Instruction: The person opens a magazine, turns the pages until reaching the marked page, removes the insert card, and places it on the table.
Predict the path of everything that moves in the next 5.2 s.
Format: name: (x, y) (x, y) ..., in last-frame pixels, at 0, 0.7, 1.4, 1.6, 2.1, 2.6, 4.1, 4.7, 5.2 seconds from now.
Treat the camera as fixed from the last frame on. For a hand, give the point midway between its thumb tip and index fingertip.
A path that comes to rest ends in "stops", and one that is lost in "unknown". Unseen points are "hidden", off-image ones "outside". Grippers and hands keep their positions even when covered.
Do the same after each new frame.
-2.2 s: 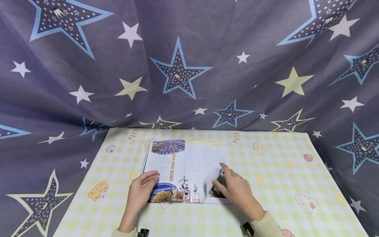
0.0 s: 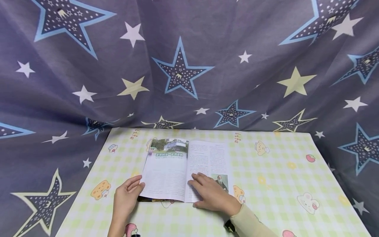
left hand: (139, 177) (144, 176) (157, 174) (161, 173) (171, 172) (179, 175) (136, 177) (142, 175) (148, 173)
right hand: (186, 192) (198, 191) (213, 172) (213, 170) (200, 172) (194, 175) (190, 191) (207, 183) (213, 173)

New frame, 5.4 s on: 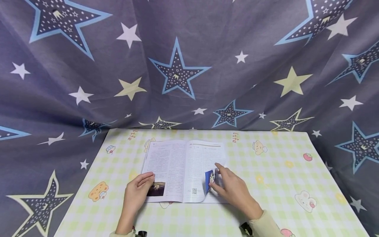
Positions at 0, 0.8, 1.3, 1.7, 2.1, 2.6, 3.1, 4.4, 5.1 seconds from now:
left hand: (150, 174) (176, 174) (173, 176) (147, 178) (136, 179) (136, 177) (142, 174) (172, 172) (170, 176)
right hand: (207, 173) (192, 176) (193, 175) (188, 185) (184, 191) (188, 193) (202, 185) (195, 176) (193, 176)

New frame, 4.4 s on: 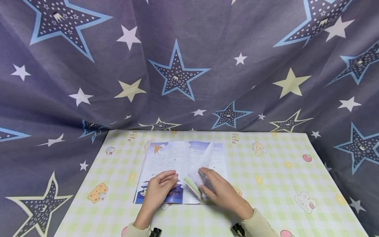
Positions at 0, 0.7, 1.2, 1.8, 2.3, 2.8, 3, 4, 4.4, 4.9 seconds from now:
left hand: (172, 173) (170, 177) (140, 181) (132, 182) (135, 180) (142, 176) (148, 174) (180, 175) (175, 176) (145, 178)
right hand: (195, 177) (193, 177) (187, 190) (184, 193) (190, 194) (207, 181) (211, 172) (194, 175) (193, 176) (189, 183)

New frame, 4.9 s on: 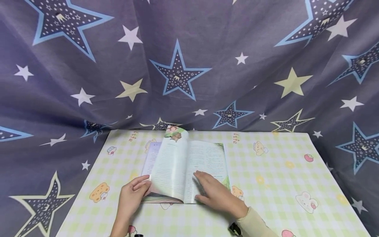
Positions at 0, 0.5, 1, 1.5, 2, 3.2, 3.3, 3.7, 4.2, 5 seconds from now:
left hand: (146, 178) (132, 181) (134, 178) (141, 175) (148, 173) (181, 172) (181, 172) (166, 172) (140, 176) (138, 175)
right hand: (190, 183) (185, 193) (191, 192) (205, 178) (208, 171) (193, 176) (193, 176) (193, 178) (186, 191) (194, 192)

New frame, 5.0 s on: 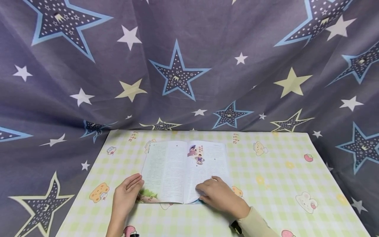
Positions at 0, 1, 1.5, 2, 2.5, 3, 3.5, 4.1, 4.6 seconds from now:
left hand: (138, 175) (158, 172) (175, 173) (174, 174) (146, 177) (136, 180) (135, 176) (149, 174) (171, 171)
right hand: (194, 192) (205, 171) (192, 175) (190, 175) (188, 184) (187, 192) (199, 190) (210, 169) (196, 171)

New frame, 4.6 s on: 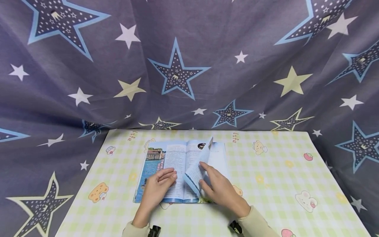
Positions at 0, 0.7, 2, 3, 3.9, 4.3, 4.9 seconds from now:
left hand: (170, 171) (172, 172) (135, 177) (153, 173) (174, 173) (150, 176) (137, 179)
right hand: (196, 171) (190, 173) (191, 192) (205, 169) (189, 175) (188, 181) (186, 191)

